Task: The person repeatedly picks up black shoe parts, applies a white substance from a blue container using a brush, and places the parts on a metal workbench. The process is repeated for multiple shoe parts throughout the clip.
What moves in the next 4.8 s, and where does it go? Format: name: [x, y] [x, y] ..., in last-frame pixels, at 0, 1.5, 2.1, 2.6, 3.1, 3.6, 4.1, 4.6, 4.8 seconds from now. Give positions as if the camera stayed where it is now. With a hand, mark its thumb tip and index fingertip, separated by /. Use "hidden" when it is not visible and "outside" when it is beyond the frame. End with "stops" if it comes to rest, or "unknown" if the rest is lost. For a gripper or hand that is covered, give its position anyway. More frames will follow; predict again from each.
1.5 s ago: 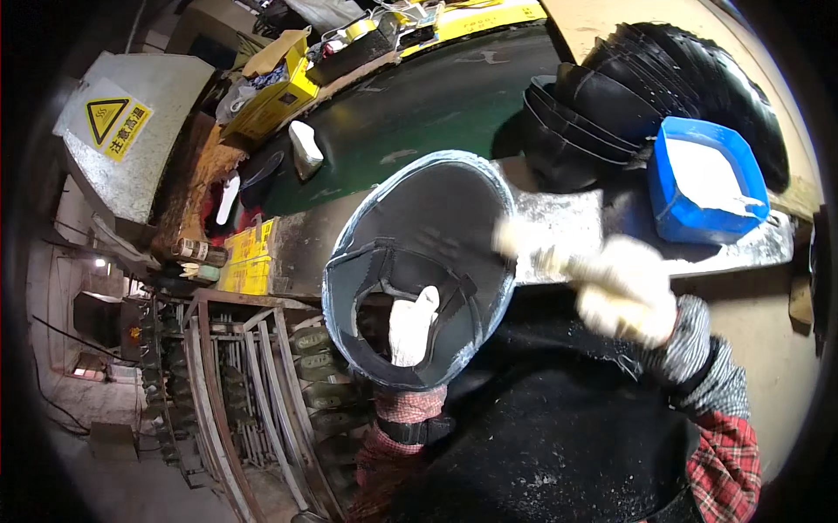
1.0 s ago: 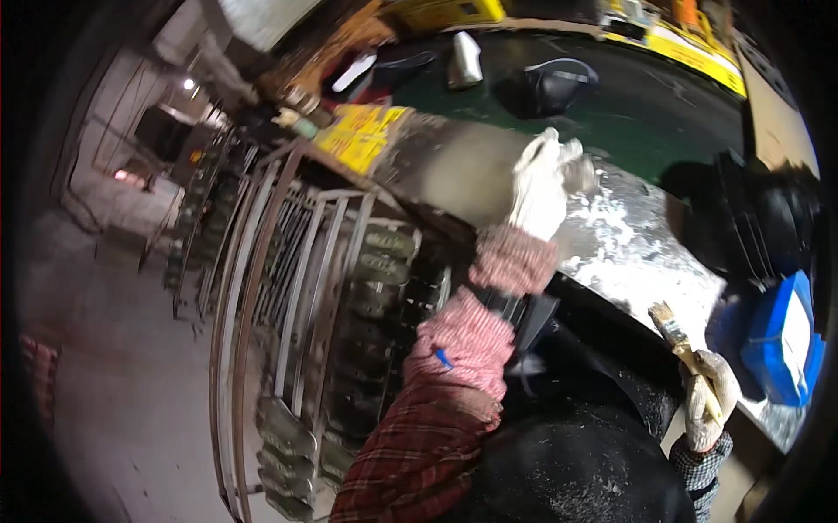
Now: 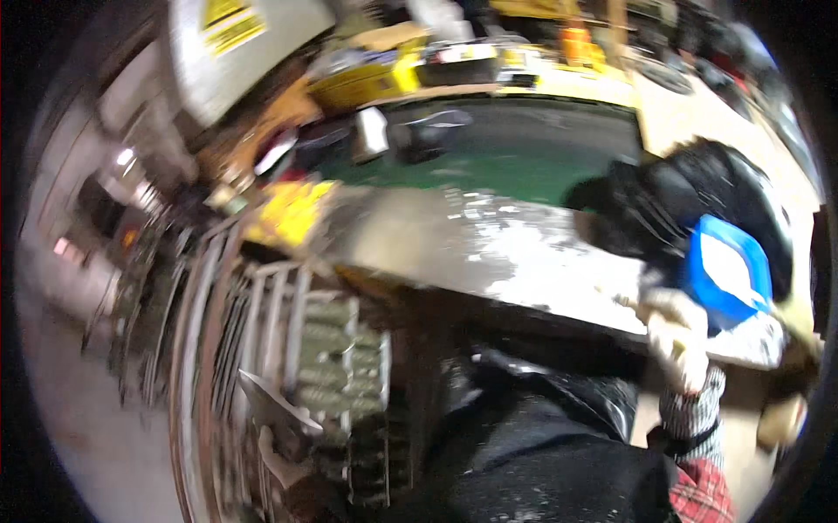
wooden-handled glue brush: [651, 314] [535, 276] [551, 373] [559, 313] [578, 275] [646, 312] [731, 329] [761, 294] [737, 308]
green shoe last with white insole: [279, 412] [522, 337] [524, 312] [516, 341] [486, 337] [419, 204] [419, 129] stops
black leather shoe upper: [609, 216] [609, 216] [609, 216] [609, 216] [609, 216] [609, 216] [609, 216] [480, 286] [445, 318]
left hand: [266, 434]/[279, 414] [464, 343]/[512, 350] [464, 330]/[504, 325] [460, 348]/[500, 353] [442, 346]/[491, 358] [404, 233]/[421, 234] [587, 197]/[580, 210] [477, 262]/[476, 246] [451, 307]/[458, 287]
right hand: [651, 320]/[647, 298] [532, 279]/[531, 276] [586, 385]/[575, 368] [579, 309]/[573, 308] [583, 301]/[571, 279] [644, 337]/[646, 312] [724, 346]/[733, 319] [759, 285]/[760, 290] [743, 309]/[743, 307]

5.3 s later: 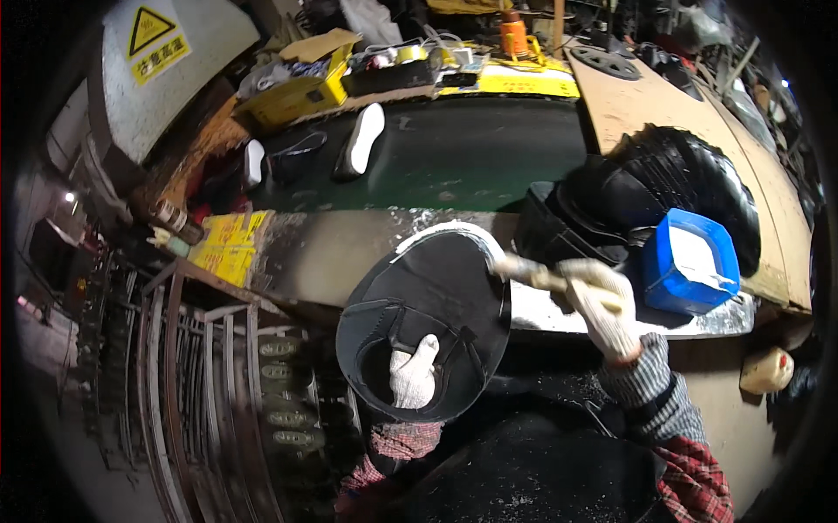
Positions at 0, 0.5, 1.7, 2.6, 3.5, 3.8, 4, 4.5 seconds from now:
wooden-handled glue brush: [547, 278] [444, 423] [565, 336] [528, 368] [716, 284] [512, 293] [532, 311] [507, 403]
black leather shoe upper: [426, 320] [465, 289] [384, 159] stops
green shoe last with white insole: hidden hidden hidden [264, 491] [406, 336] [453, 341] [457, 348] [474, 334]
left hand: [434, 341]/[420, 309] [448, 314]/[443, 300] [406, 223]/[404, 216] [244, 522]/[248, 502] [395, 370]/[447, 381] [415, 365]/[467, 370] [419, 376]/[465, 376] [426, 369]/[475, 367]
right hand: [569, 284]/[557, 274] [458, 458]/[440, 426] [584, 346]/[582, 335] [548, 370]/[544, 359] [728, 281]/[724, 273] [502, 305]/[498, 289] [548, 311]/[540, 307] [508, 412]/[504, 400]

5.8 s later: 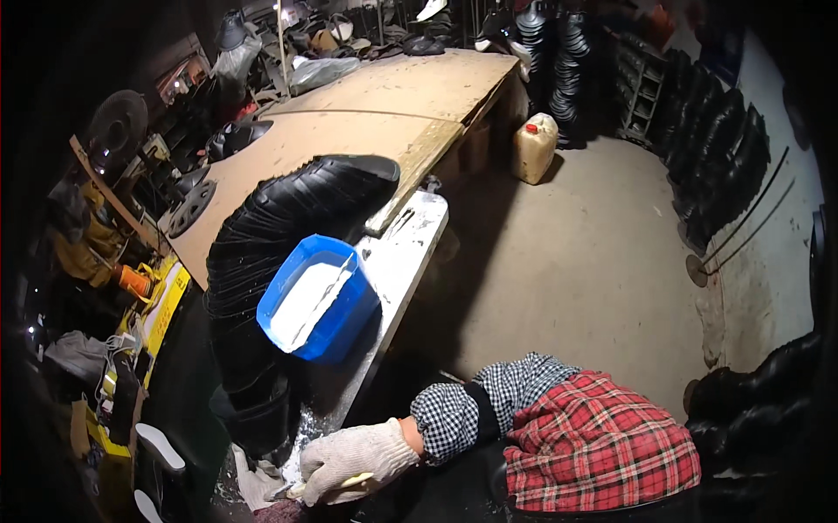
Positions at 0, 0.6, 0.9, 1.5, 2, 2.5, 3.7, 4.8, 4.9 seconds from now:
wooden-handled glue brush: [314, 488] [311, 418] [315, 270] [323, 328] [268, 472] outside [337, 472] [256, 467] [238, 314]
black leather shoe upper: [259, 425] [222, 479] outside outside outside [261, 497] [162, 499] stops
left hand: [236, 450]/[245, 443] [220, 509]/[197, 505] outside outside outside [287, 517]/[285, 508] [215, 512]/[216, 503] unknown
right hand: [336, 506]/[313, 504] [340, 437]/[313, 434] [302, 269]/[311, 262] [332, 314]/[326, 309] [272, 466]/[268, 460] outside [354, 472]/[337, 467] [271, 458]/[255, 452] [259, 321]/[251, 306]

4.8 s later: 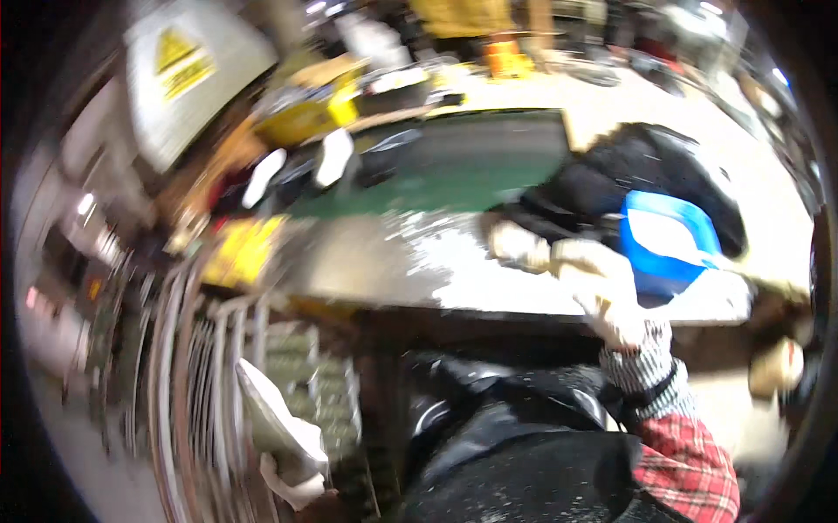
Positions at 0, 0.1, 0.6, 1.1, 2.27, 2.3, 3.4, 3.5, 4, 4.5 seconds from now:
wooden-handled glue brush: [543, 258] [668, 192] [710, 257] [483, 254] [468, 340] [484, 316] [658, 294] [670, 280] [630, 232] [527, 291]
green shoe last with white insole: [279, 418] [337, 366] [455, 324] [427, 322] [417, 327] [419, 328] [350, 156] stops
black leather shoe upper: [537, 220] [537, 220] [537, 220] [537, 220] [537, 220] [537, 220] [537, 220] [537, 220] [515, 334] [452, 335]
left hand: [266, 465]/[270, 438] [295, 404]/[333, 370] [395, 352]/[449, 365] [409, 366]/[453, 371] [407, 354]/[454, 360] [406, 355]/[454, 362] [503, 218]/[520, 233] [525, 212]/[542, 221] [496, 360]/[534, 331] [453, 334]/[470, 308]
right hand: [569, 270]/[560, 252] [678, 216]/[676, 201] [711, 249]/[710, 249] [489, 250]/[486, 250] [502, 337]/[494, 333] [504, 316]/[498, 314] [657, 317]/[662, 294] [668, 301]/[671, 280] [565, 279]/[594, 254] [507, 345]/[514, 337]

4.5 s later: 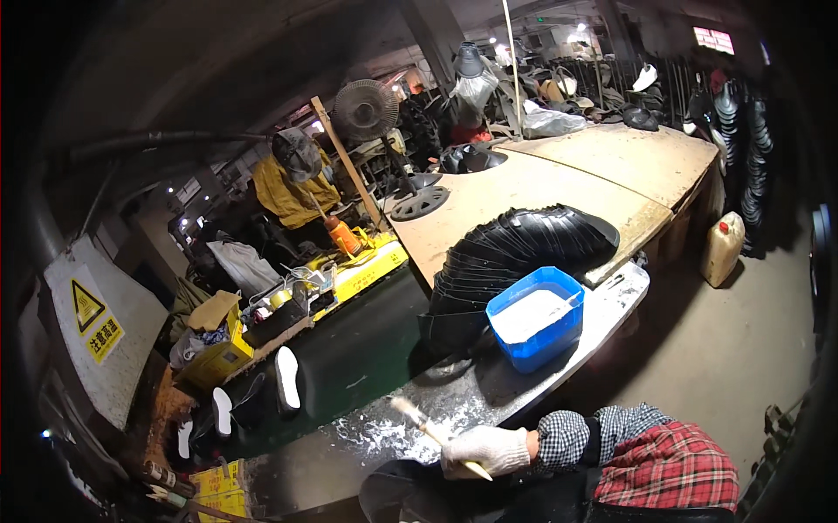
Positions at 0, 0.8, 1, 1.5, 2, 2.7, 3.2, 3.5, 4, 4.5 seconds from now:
wooden-handled glue brush: [439, 437] [560, 291] [569, 289] [405, 426] [405, 402] [375, 467] [460, 435] [472, 433] [474, 409] [483, 444]
black leather shoe upper: [412, 494] [384, 463] [395, 460] [404, 480] [404, 479] [411, 467] [387, 462] [373, 455] [380, 472] [261, 410]
left hand: [406, 495]/[409, 470] [417, 476]/[410, 449] [412, 480]/[402, 455] [412, 485]/[398, 470] [416, 486]/[399, 472] [428, 482]/[422, 468] [399, 460]/[380, 440] [400, 476]/[382, 462] [409, 482]/[395, 469] [343, 421]/[336, 422]
right hand: [451, 479]/[452, 471] [549, 293]/[558, 290] [563, 289]/[572, 286] [421, 434]/[407, 418] [413, 403]/[407, 396] [388, 476]/[371, 459] [471, 441]/[469, 436] [476, 428]/[472, 425] [491, 419]/[479, 406] [503, 442]/[493, 434]

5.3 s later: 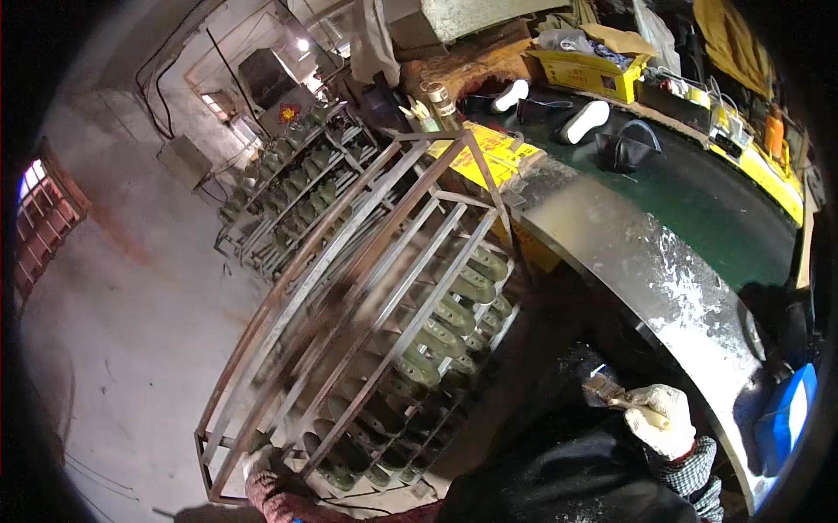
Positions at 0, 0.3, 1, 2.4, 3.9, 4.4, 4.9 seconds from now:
wooden-handled glue brush: [621, 399] [642, 413] hidden [684, 354] [788, 394] hidden hidden
green shoe last with white insole: [259, 448] [258, 446] [657, 320] [643, 354] [650, 256] [715, 173] [715, 173]
stack of black shoe uppers: [792, 333] [792, 333] [792, 333] [792, 333] [792, 333] hidden [809, 317]
left hand: [259, 452]/[256, 453] [270, 427]/[267, 427] [599, 338]/[643, 328] [585, 348]/[620, 376] [604, 252]/[623, 276] [762, 278]/[763, 310] [729, 241]/[738, 253]
right hand: [626, 420]/[633, 407] [647, 431]/[652, 419] unknown

